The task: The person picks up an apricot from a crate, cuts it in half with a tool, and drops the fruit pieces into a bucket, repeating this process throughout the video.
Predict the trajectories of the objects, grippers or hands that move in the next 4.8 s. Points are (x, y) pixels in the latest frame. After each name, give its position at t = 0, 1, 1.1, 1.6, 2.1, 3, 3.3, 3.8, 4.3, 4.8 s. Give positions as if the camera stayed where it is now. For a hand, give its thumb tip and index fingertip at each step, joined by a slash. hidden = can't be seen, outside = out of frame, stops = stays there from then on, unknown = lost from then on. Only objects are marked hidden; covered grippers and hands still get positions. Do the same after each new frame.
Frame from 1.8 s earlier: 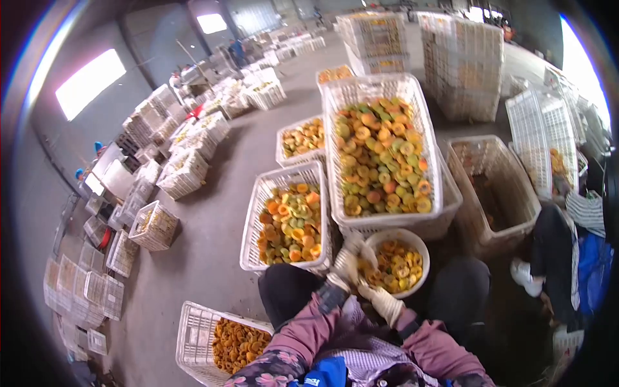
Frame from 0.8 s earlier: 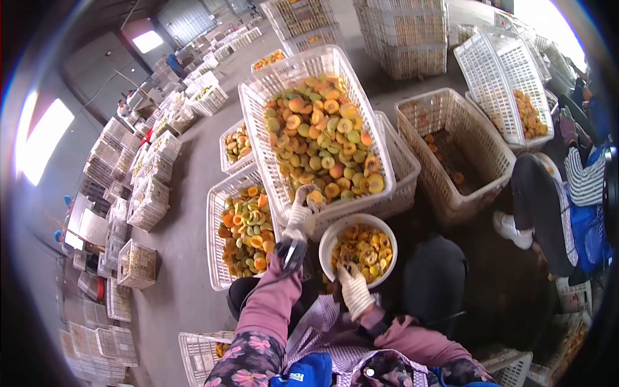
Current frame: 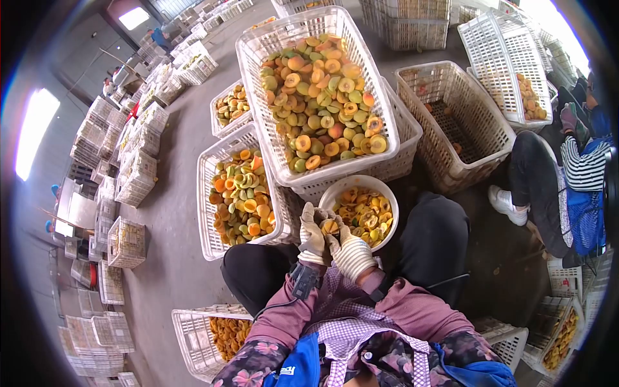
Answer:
small metal pitting knife: hidden (325, 237) (339, 230) (341, 224) (340, 229) (324, 243) (339, 225) (340, 223) (342, 224) (337, 242)
yellow-orange apricot half: (330, 226) (308, 211) (259, 182) hidden hidden hidden hidden hidden hidden hidden
orange apricot half: hidden hidden hidden hidden (325, 225) (294, 211) hidden hidden hidden hidden
large orange apricot half: hidden hidden hidden hidden hidden hidden hidden (323, 153) (326, 222) (332, 232)
left hand: (307, 205)/(322, 215) (280, 198)/(297, 194) (262, 182)/(278, 169) (329, 159)/(330, 156) (310, 213)/(327, 210) (283, 202)/(298, 197) (308, 137)/(306, 131) (316, 153)/(313, 148) (308, 212)/(323, 207) (327, 220)/(329, 219)
right hand: (329, 237)/(341, 234) (328, 242)/(325, 256) (338, 231)/(332, 247) (341, 223)/(335, 235) (332, 236)/(335, 229) (327, 245)/(326, 263) (339, 227)/(339, 246) (337, 225)/(335, 233) (333, 236)/(337, 227) (328, 242)/(326, 245)

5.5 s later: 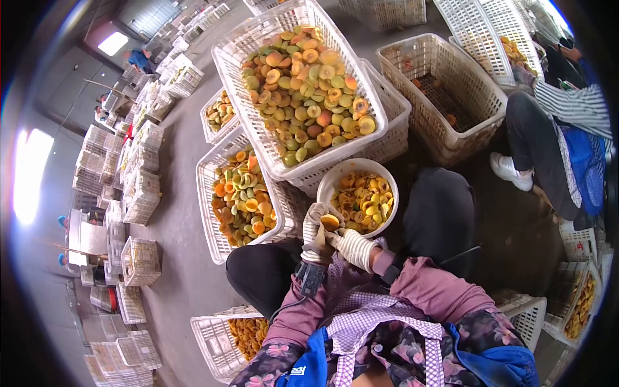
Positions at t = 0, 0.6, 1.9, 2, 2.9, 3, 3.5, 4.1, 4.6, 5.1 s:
small metal pitting knife: hidden hidden hidden hidden (331, 236) (337, 227) (334, 210) hidden hidden hidden
large orange apricot half: (330, 222) (330, 226) (329, 212) (331, 211) (263, 199) hidden hidden hidden hidden hidden
left hand: (323, 212)/(328, 214) (318, 212)/(327, 214) (322, 202)/(330, 202) (326, 205)/(331, 203) (252, 207)/(259, 185) (242, 188)/(254, 166) (309, 155)/(304, 154) (310, 196)/(331, 203) (304, 193)/(321, 206) (308, 203)/(320, 212)
right hand: (326, 237)/(328, 241) (325, 237)/(323, 247) (331, 224)/(333, 223) (332, 225)/(337, 220) (334, 220)/(331, 241) (339, 216)/(335, 236) (335, 212)/(333, 227) (329, 231)/(326, 223) (327, 235)/(326, 231) (321, 240)/(316, 231)

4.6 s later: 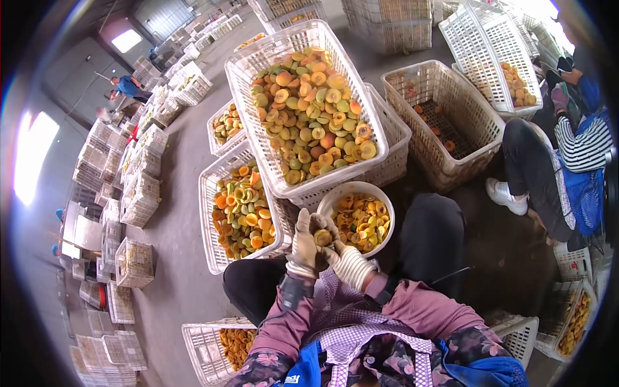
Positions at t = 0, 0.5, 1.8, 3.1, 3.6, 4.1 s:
small metal pitting knife: hidden hidden (351, 219) hidden hidden (338, 227)
yellow-green apricot half: hidden hidden (333, 185) (326, 236) (327, 248) hidden
left hand: (306, 212)/(321, 225) (309, 221)/(320, 231) (329, 180)/(331, 172) (310, 226)/(324, 222) (335, 241)/(335, 246) (328, 158)/(322, 153)
right hand: (324, 253)/(324, 249) (319, 257)/(314, 248) (347, 226)/(342, 227) (329, 249)/(335, 230) (325, 262)/(319, 262) (340, 230)/(333, 249)

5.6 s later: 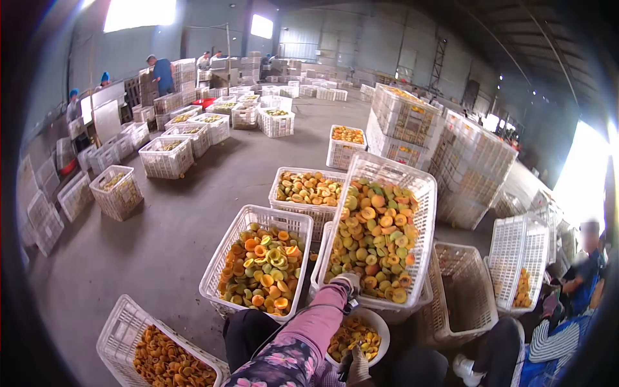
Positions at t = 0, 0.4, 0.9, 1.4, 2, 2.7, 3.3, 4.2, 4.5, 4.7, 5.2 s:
small metal pitting knife: (355, 345) (358, 345) (351, 335) hidden hidden hidden (357, 337) (356, 346) (355, 349) (357, 338) (367, 335)
orange apricot half: hidden hidden (347, 323) (348, 333) (347, 336) (340, 339) hidden hidden hidden hidden hidden
yellow apricot half: hidden hidden hidden hidden hidden hidden hidden (362, 338) (325, 276) hidden hidden
left hand: (358, 287)/(358, 280) (360, 292)/(360, 287) (341, 309)/(352, 314) (344, 324)/(350, 324) (345, 323)/(347, 325) (334, 323)/(343, 320) (364, 294)/(366, 287) (366, 328)/(366, 335) (330, 280)/(342, 276) (351, 274)/(350, 267) (364, 277)/(369, 274)
right hand: (355, 345)/(346, 359) (359, 345)/(349, 356) (343, 337)/(344, 333) (339, 342)/(342, 342) (331, 347)/(335, 342) (328, 353)/(321, 352) (356, 337)/(346, 342) (340, 346)/(334, 346) (363, 341)/(349, 353) (359, 337)/(346, 348) (366, 337)/(354, 343)

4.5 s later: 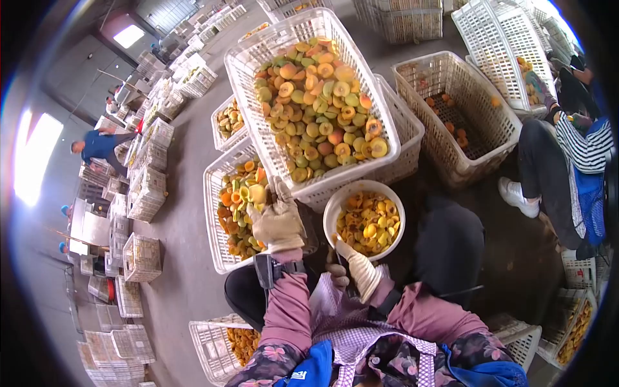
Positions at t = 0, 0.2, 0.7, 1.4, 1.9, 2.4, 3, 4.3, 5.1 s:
small metal pitting knife: (338, 252) (340, 233) (349, 224) hidden hidden (340, 236) (349, 220) hidden (338, 236)
yellow apricot half: hidden hidden (320, 155) (335, 236) (337, 245) hidden hidden hidden hidden
green apricot half: hidden hidden hidden hidden hidden hidden (340, 194) (327, 242) hidden
left hand: (264, 193)/(277, 179) (313, 158)/(310, 152) (318, 157)/(319, 150) (316, 213)/(329, 227) (337, 228)/(338, 229) (303, 163)/(293, 159) (330, 188)/(336, 187) (326, 234)/(323, 233) (306, 158)/(309, 158)
right hand: (342, 238)/(334, 259) (341, 232)/(336, 250) (348, 228)/(342, 239) (335, 247)/(344, 240) (324, 255)/(325, 249) (342, 236)/(338, 257) (343, 226)/(339, 227) (329, 258)/(328, 248) (339, 235)/(334, 253)

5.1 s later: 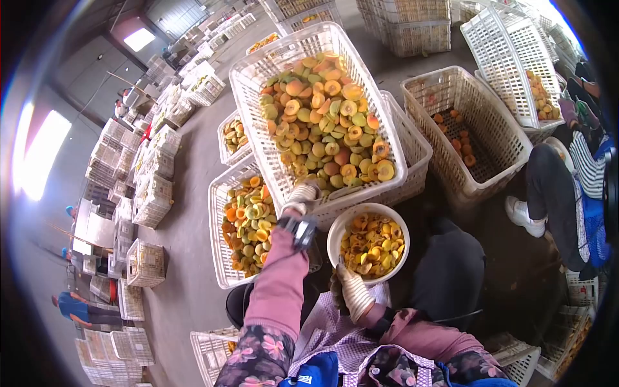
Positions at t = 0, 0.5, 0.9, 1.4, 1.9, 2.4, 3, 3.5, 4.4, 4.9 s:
small metal pitting knife: (340, 262) (354, 244) (346, 261) (346, 266) (345, 272) (340, 264) (352, 258) (351, 257) (340, 279) hidden
green apricot half: hidden (342, 217) (334, 263) (330, 275) (251, 225) hidden hidden hidden hidden hidden
yellow-green apricot half: hidden hidden hidden hidden hidden hidden (345, 244) (341, 257) (329, 274) (335, 286)
left hand: (311, 180)/(314, 179) (327, 210)/(341, 203) (315, 249)/(334, 252) (321, 255)/(335, 258) (254, 221)/(264, 205) (330, 191)/(324, 176) (334, 242)/(345, 233) (327, 249)/(341, 246) (330, 277)/(336, 262) (330, 277)/(344, 281)
right hand: (341, 262)/(336, 279) (350, 251)/(344, 253) (335, 273)/(344, 258) (337, 287)/(339, 279) (348, 271)/(341, 287) (338, 265)/(334, 277) (342, 265)/(344, 257) (341, 263)/(344, 256) (332, 284)/(329, 278) (325, 290)/(319, 289)

